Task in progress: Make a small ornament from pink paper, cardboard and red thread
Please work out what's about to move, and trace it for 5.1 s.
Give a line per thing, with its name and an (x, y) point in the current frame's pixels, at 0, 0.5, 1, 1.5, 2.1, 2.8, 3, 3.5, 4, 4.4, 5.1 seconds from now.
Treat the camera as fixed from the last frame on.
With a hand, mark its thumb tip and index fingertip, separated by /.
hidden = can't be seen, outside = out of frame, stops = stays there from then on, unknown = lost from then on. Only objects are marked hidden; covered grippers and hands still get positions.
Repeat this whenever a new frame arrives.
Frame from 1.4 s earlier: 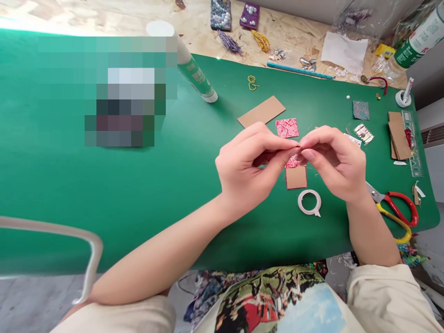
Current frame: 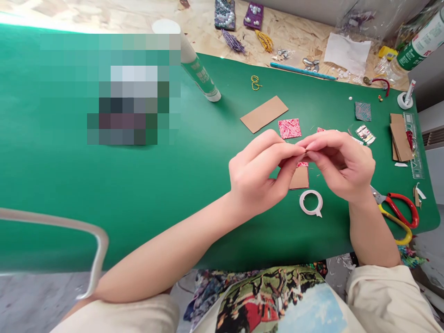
thin red thread: (306, 152) (303, 148) (303, 147) (303, 150) (303, 149) (306, 153) (300, 147) (302, 150) (304, 154) (302, 159) (286, 138)
left hand: (299, 152)/(305, 157) (289, 151)/(304, 157) (291, 153)/(302, 160) (293, 152)/(300, 161) (290, 150)/(303, 159) (299, 151)/(303, 163) (299, 144)/(293, 155) (298, 147)/(299, 158) (296, 150)/(298, 162) (296, 153)/(292, 169) (290, 135)/(285, 146)
right hand: (310, 154)/(303, 156) (307, 159)/(295, 158) (310, 165)/(296, 161) (303, 158)/(300, 159) (309, 155)/(301, 154) (311, 154)/(304, 156) (312, 153)/(303, 157) (307, 153)/(303, 152) (309, 150)/(304, 158) (307, 160)/(300, 160) (314, 146)/(308, 154)

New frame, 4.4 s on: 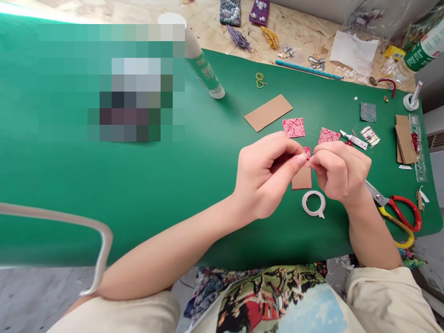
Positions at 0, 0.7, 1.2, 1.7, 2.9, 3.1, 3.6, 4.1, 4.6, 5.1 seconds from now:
thin red thread: (308, 160) (292, 139) (299, 140) (306, 147) (306, 152) (305, 151) (309, 150) (308, 151) (311, 153) (310, 160)
left hand: (302, 154)/(298, 170) (297, 135)/(291, 147) (304, 142)/(298, 152) (314, 146)/(302, 157) (305, 151)/(299, 172) (306, 151)/(299, 172) (309, 150)/(302, 170) (305, 151)/(302, 172) (302, 154)/(311, 167) (305, 158)/(303, 172)
right hand: (313, 161)/(306, 161) (321, 147)/(315, 155) (338, 127)/(323, 136) (307, 153)/(307, 152) (306, 154)/(306, 161) (307, 154)/(304, 160) (315, 153)/(313, 156) (309, 155)/(308, 163) (313, 151)/(312, 159) (313, 155)/(308, 164)

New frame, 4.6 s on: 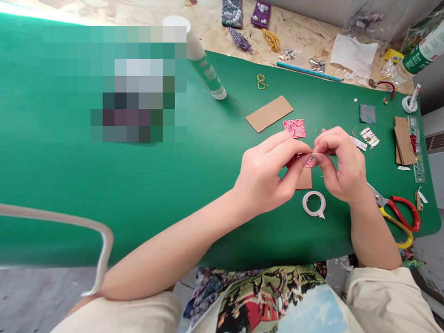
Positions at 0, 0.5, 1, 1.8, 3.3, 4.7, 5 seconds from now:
thin red thread: (312, 154) (311, 161) (310, 160) (304, 144) (309, 148) stops
left hand: (303, 154)/(311, 168) (306, 159)/(304, 172) (312, 160)/(304, 168) (311, 151)/(303, 154) (322, 151)/(305, 157) (328, 156)/(310, 161) (329, 149)/(309, 161)
right hand: (314, 152)/(313, 159) (314, 156)/(309, 164) (314, 161)/(307, 164) (330, 147)/(322, 154) (332, 134)/(312, 146) (309, 151)/(307, 153) (310, 152)/(305, 154)

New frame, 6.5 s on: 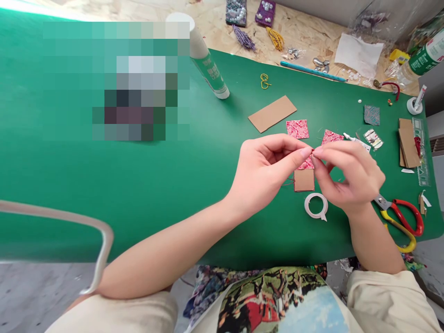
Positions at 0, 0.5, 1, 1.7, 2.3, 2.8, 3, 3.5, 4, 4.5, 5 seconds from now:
left hand: (330, 151)/(312, 158) (324, 154)/(316, 157) (327, 155)/(316, 159) (330, 154)/(313, 159) (328, 153)/(313, 156) (319, 153)/(314, 158) (313, 156)/(314, 163) (322, 155)/(319, 161) (335, 154)/(318, 170) (336, 150)/(323, 169) (341, 152)/(323, 173)
right hand: (309, 157)/(308, 155) (314, 152)/(314, 149) (314, 150)/(313, 150) (313, 151)/(315, 149) (311, 152)/(314, 148) (315, 148)/(319, 151) (318, 147)/(316, 155) (319, 147)/(318, 159) (316, 145)/(317, 156) (316, 146)/(312, 157) (317, 149)/(312, 158)

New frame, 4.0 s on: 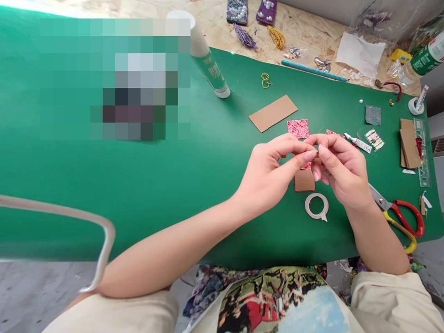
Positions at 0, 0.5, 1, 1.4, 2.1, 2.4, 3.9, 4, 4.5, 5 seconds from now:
left hand: (337, 155)/(319, 171) (338, 151)/(324, 169) (343, 152)/(324, 173) (345, 161)/(326, 174) (334, 159)/(323, 174) (335, 157)/(324, 171) (338, 151)/(320, 162) (335, 146)/(321, 161) (337, 146)/(315, 163) (337, 149)/(317, 163)
right hand: (318, 145)/(318, 157) (318, 147)/(313, 157) (319, 149)/(313, 159) (318, 149)/(310, 158) (325, 144)/(315, 152) (317, 148)/(318, 154) (316, 153)/(311, 151) (316, 152)/(313, 152) (316, 150)/(312, 155) (316, 148)/(314, 157)

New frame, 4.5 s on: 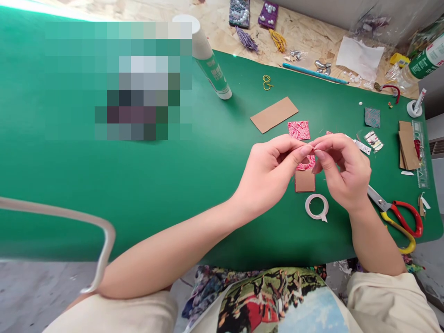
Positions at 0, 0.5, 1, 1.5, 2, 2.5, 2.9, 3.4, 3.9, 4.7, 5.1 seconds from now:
thin red thread: (313, 150) (315, 150) (316, 153) (318, 151) (315, 150) (315, 150) (316, 150) (316, 152) (317, 155) (318, 159) (317, 154)
left hand: (337, 147)/(316, 163) (337, 151)/(317, 164) (340, 154)/(310, 166) (342, 158)/(315, 162) (319, 151)/(313, 159) (321, 153)/(313, 159) (330, 149)/(314, 161) (332, 154)/(313, 161) (338, 159)/(316, 167) (336, 160)/(312, 165) (334, 159)/(314, 162)
right hand: (317, 151)/(312, 157) (317, 149)/(314, 158) (317, 149)/(317, 157) (320, 151)/(318, 158) (317, 151)/(317, 157) (320, 150)/(315, 152) (321, 149)/(316, 154) (318, 152)/(317, 158) (317, 154)/(319, 162) stops

